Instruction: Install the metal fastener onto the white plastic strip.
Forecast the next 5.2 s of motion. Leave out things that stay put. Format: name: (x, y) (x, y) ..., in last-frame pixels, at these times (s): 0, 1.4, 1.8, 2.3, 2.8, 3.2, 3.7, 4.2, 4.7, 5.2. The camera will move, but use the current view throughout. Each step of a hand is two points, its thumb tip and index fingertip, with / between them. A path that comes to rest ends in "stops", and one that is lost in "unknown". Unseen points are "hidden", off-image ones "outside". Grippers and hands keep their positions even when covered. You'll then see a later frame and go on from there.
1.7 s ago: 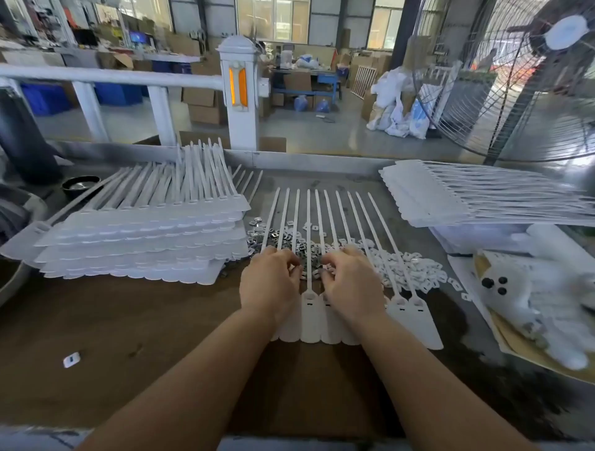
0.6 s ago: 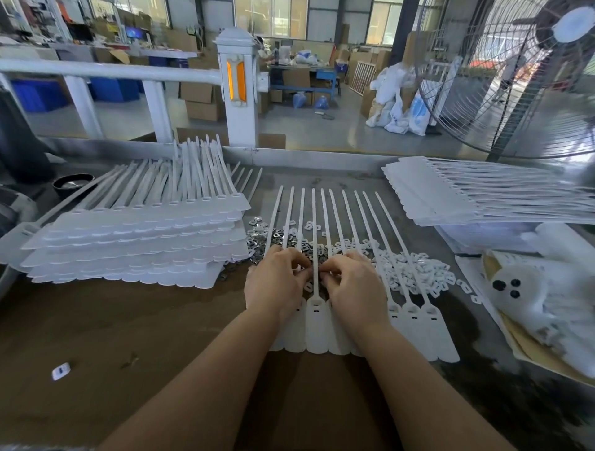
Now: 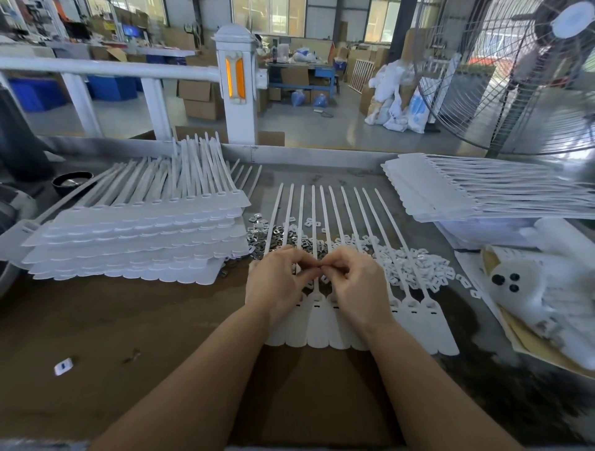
small metal fastener: (319, 267) (288, 278) (286, 271) (264, 287) (263, 289) (263, 291) (260, 292) (257, 297) stops
left hand: (323, 264)/(324, 267) (290, 272)/(291, 268) (285, 268)/(289, 268) (263, 288)/(269, 288) (265, 290)/(270, 287) (265, 292)/(270, 293) (262, 291)/(270, 288) (261, 288)/(263, 289) (281, 266)/(287, 263) (283, 260)/(289, 264)

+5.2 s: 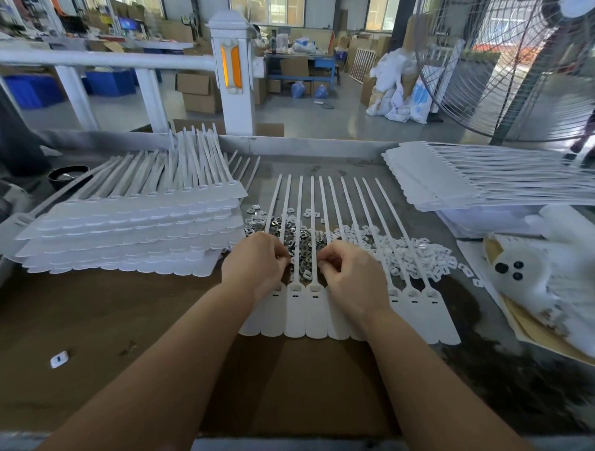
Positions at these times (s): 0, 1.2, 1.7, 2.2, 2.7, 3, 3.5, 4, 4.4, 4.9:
small metal fastener: hidden (305, 249) (316, 255) (288, 263) (279, 285) stops
small metal fastener: hidden hidden hidden hidden hidden hidden (315, 256) (307, 253) (301, 270) (298, 286)
left hand: (283, 251)/(290, 254) (298, 250)/(309, 247) (312, 257)/(319, 250) (283, 266)/(292, 266) (282, 286)/(288, 285) (286, 283)/(285, 281) (312, 261)/(322, 252) (307, 253)/(312, 250) (298, 270)/(307, 270) (301, 281)/(305, 284)

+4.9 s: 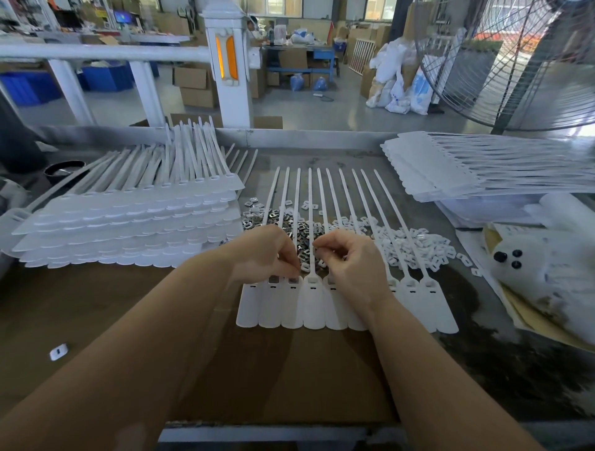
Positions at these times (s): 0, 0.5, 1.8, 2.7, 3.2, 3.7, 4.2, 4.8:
small metal fastener: hidden hidden (314, 247) (322, 249) (315, 253) (317, 254) (317, 274) (314, 280)
left hand: (299, 272)/(303, 275) (300, 270)/(306, 269) (312, 250)/(320, 241) (318, 248)/(321, 246) (317, 255)/(318, 255) (317, 254)/(320, 255) (320, 270)/(316, 275) (319, 279)/(316, 278)
right hand: (320, 247)/(310, 244) (318, 247)/(307, 242) (316, 250)/(314, 243) (330, 252)/(320, 243) (326, 255)/(320, 250) (324, 247)/(321, 252) stops

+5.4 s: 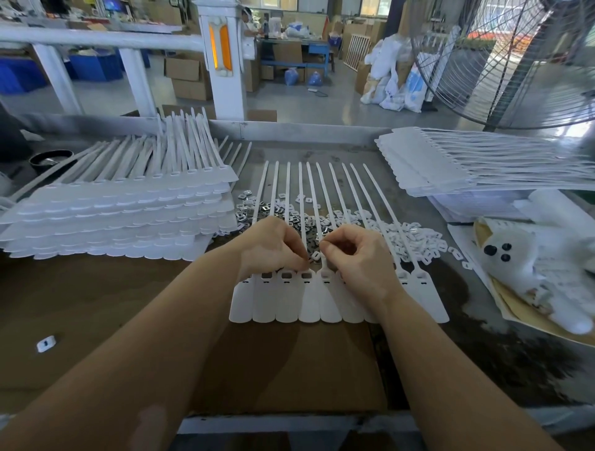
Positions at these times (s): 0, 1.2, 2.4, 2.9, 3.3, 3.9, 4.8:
small metal fastener: hidden (319, 239) (320, 241) (322, 241) (324, 261) (328, 274) (324, 275)
left hand: (311, 267)/(310, 264) (318, 242)/(318, 240) (321, 247)/(318, 239) (321, 241)/(319, 242) (328, 260)/(327, 262) (333, 275)/(326, 272) (324, 241)/(324, 245)
right hand: (321, 242)/(319, 246) (322, 242)/(316, 236) (326, 239)/(319, 235) (333, 233)/(328, 234) (340, 233)/(336, 231) (337, 235)/(334, 232) (349, 235)/(337, 231)

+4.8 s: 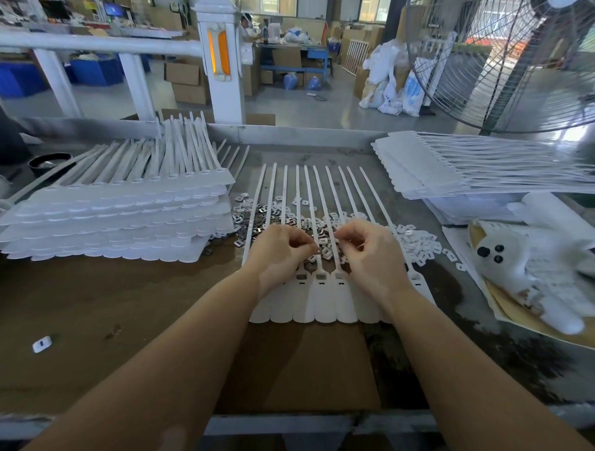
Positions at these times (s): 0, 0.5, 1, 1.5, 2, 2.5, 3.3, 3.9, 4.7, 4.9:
small metal fastener: hidden (332, 260) (338, 274) (338, 275) (337, 274) (337, 276) (336, 276) (336, 276) hidden hidden
small metal fastener: hidden hidden hidden hidden hidden hidden hidden (335, 243) (355, 271) (358, 273)
left hand: (319, 243)/(320, 247) (337, 260)/(335, 263) (344, 273)/(338, 275) (345, 271)/(338, 271) (338, 266)/(341, 266) (333, 264)/(340, 275) (303, 231)/(308, 228) (333, 241)/(334, 246) (359, 267)/(355, 270) (363, 273)/(359, 274)
right hand: (344, 237)/(332, 233) (349, 248)/(335, 250) (350, 250)/(336, 251) (350, 251)/(335, 252) (349, 250)/(336, 251) (349, 249)/(336, 250) (349, 249)/(335, 250) (350, 248)/(338, 243) (360, 243)/(350, 238) (360, 243)/(351, 238)

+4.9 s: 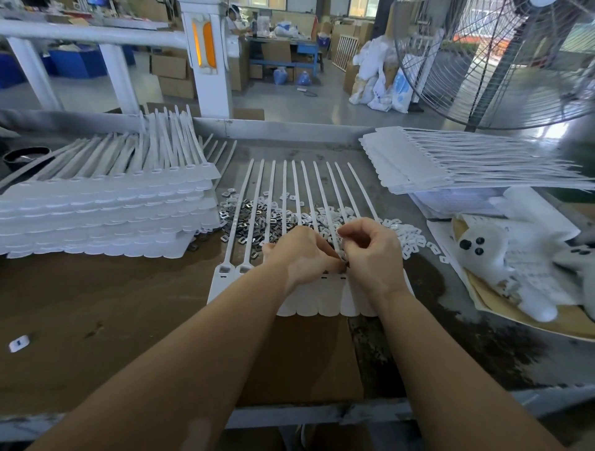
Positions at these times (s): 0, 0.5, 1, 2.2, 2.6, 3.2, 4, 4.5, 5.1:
small metal fastener: hidden hidden hidden hidden hidden hidden hidden (308, 221) (317, 237)
left hand: (349, 266)/(345, 267) (346, 262)/(342, 263) (343, 265)/(348, 262) (335, 261)/(345, 268) (333, 257)/(343, 265) (335, 257)/(339, 257) (285, 229)/(295, 220) (305, 222)/(308, 220) (316, 237)/(315, 227)
right hand: (346, 237)/(337, 232) (348, 237)/(338, 231) (348, 239)/(337, 233) (349, 241)/(336, 235) (348, 240)/(336, 235) (348, 243)/(335, 238) (345, 242)/(330, 239) (341, 240)/(329, 237) (322, 238)/(316, 236)

